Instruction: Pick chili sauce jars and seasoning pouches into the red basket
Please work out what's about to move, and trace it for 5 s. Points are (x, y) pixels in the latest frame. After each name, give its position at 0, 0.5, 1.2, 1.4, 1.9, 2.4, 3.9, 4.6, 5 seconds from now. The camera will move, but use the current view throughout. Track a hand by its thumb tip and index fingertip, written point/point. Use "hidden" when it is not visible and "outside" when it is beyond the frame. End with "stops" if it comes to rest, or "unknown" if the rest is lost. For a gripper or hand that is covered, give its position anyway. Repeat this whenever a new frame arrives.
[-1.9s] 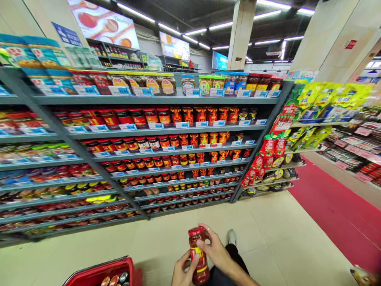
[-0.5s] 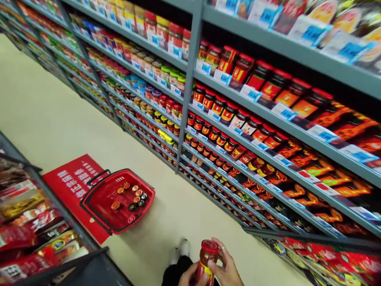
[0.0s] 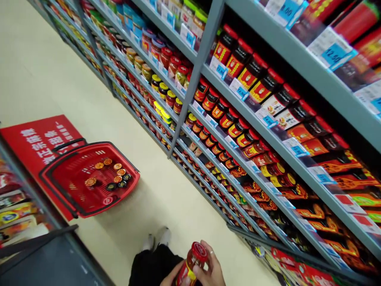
red-lidded chili sauce jar with red and yellow label: (192, 266) (180, 270) (152, 254) (151, 257) (169, 266) (167, 223) (195, 182) (198, 185) (199, 183)
right hand: (198, 269)/(202, 245) (184, 269)/(193, 247) (157, 251)/(172, 234) (155, 255)/(169, 238) (174, 264)/(185, 247) (171, 224)/(183, 214) (197, 180)/(205, 176) (169, 211)/(180, 203) (169, 210)/(179, 203)

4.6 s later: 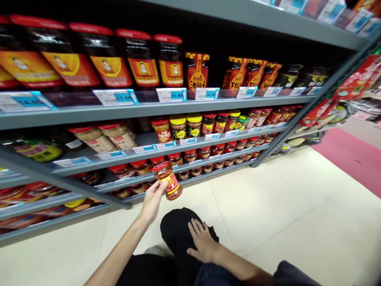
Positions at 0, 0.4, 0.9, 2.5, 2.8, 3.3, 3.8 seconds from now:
red-lidded chili sauce jar with red and yellow label: (168, 180) (166, 177) (168, 178) (207, 189) (214, 189) (175, 218) (87, 273)
left hand: (167, 181)/(170, 179) (169, 182)/(167, 178) (170, 182)/(169, 179) (211, 194)/(205, 189) (216, 190)/(211, 191) (177, 219)/(179, 210) (81, 277)/(99, 253)

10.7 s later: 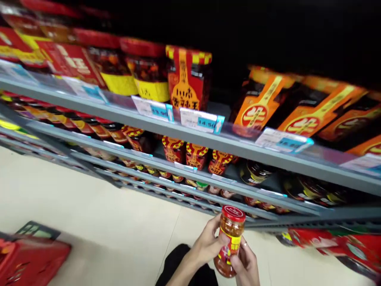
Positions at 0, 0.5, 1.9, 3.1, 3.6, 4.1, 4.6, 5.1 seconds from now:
red-lidded chili sauce jar with red and yellow label: (229, 241) (223, 253) (235, 242) (233, 241) (230, 242) (232, 242) stops
left hand: (225, 237)/(232, 215) (224, 246)/(224, 230) (238, 254)/(239, 240) (236, 250)/(234, 232) (229, 250)/(227, 235) (231, 245)/(231, 234) (235, 247)/(234, 234) (239, 254)/(236, 237)
right hand: (231, 253)/(231, 232) (226, 264)/(227, 241) (237, 255)/(242, 233) (235, 252)/(242, 235) (231, 256)/(240, 240) (233, 254)/(238, 240) (234, 252)/(240, 238) (235, 254)/(241, 239)

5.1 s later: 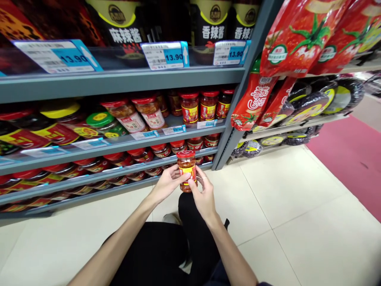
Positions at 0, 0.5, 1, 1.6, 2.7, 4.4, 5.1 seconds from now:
red-lidded chili sauce jar with red and yellow label: (187, 171) (188, 168) (193, 168) (192, 171) (190, 173) (117, 240) outside
right hand: (191, 180)/(197, 164) (193, 180)/(199, 165) (196, 177)/(204, 164) (194, 179)/(201, 168) (194, 180)/(199, 167) (104, 256)/(122, 230) outside

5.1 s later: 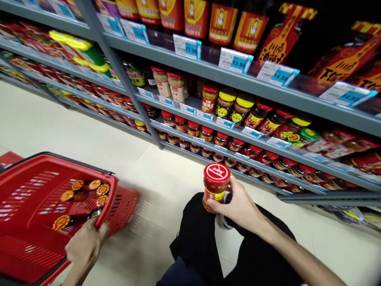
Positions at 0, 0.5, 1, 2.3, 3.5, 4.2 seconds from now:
red-lidded chili sauce jar with red and yellow label: (215, 188) (204, 171) (210, 161) (221, 148) stops
red shopping basket: (57, 214) (76, 228) (95, 208) stops
left hand: (102, 220)/(102, 225) (139, 246)/(139, 244) (144, 231)/(140, 222) (231, 108)/(237, 98) (239, 107)/(240, 104) (224, 106)/(227, 100)
right hand: (209, 201)/(214, 177) (198, 180)/(202, 159) (204, 166)/(210, 151) (214, 154)/(223, 142) stops

